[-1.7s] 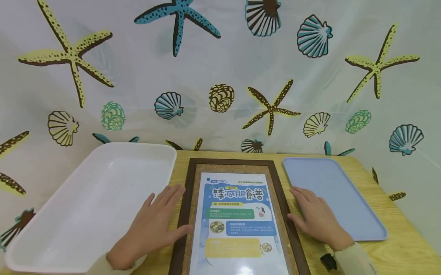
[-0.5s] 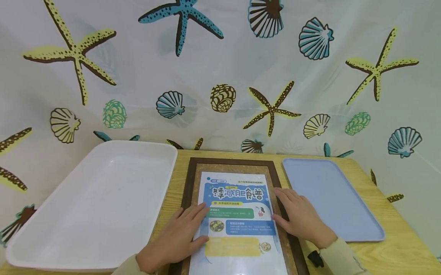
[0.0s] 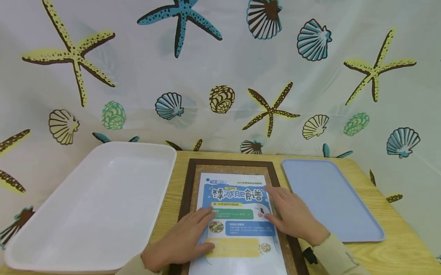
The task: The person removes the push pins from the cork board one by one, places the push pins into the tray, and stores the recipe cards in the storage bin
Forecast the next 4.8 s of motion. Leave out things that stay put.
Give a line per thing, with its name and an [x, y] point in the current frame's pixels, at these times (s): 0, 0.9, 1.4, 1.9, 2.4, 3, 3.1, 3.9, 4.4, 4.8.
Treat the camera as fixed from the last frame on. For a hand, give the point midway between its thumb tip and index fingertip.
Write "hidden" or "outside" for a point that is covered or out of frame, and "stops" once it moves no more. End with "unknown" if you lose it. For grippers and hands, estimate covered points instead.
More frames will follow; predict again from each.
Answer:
right hand: [248, 193] [235, 193] [225, 193] [218, 191] [215, 189] [212, 185] [211, 185] [208, 179] [206, 177] [203, 179]

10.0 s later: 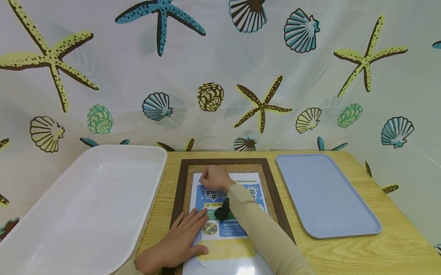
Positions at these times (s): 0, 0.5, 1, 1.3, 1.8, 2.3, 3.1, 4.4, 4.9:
blue push pin: [201, 180] [201, 181] [201, 181] [201, 181] [201, 181] [204, 179] [214, 177] [246, 171] [260, 171]
right hand: [193, 176] [193, 177] [192, 176] [194, 177] [193, 177] [195, 174] [204, 173] [233, 168] [246, 168]

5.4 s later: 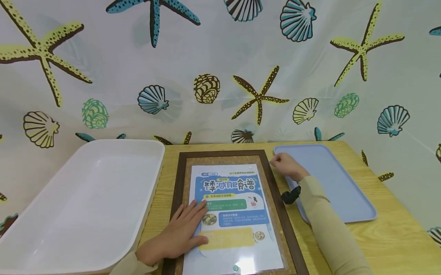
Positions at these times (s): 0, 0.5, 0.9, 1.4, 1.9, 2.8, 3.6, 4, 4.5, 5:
blue push pin: [271, 163] [280, 164] [285, 165] [286, 169] stops
right hand: [258, 161] [265, 164] [269, 162] [270, 161] [266, 162] [253, 161] [242, 164] [241, 165] [239, 167] [237, 168]

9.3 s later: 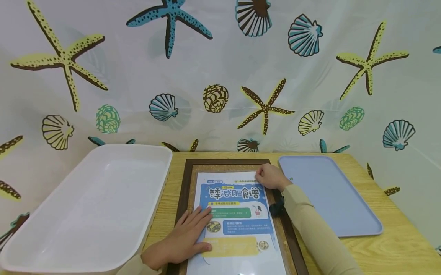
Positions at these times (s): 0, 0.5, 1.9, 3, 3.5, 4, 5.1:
white push pin: [256, 176] [256, 176] [256, 175] [267, 177] [275, 179] [283, 178] [295, 176]
right hand: [243, 172] [242, 172] [242, 174] [252, 173] [260, 175] [266, 174] [278, 174]

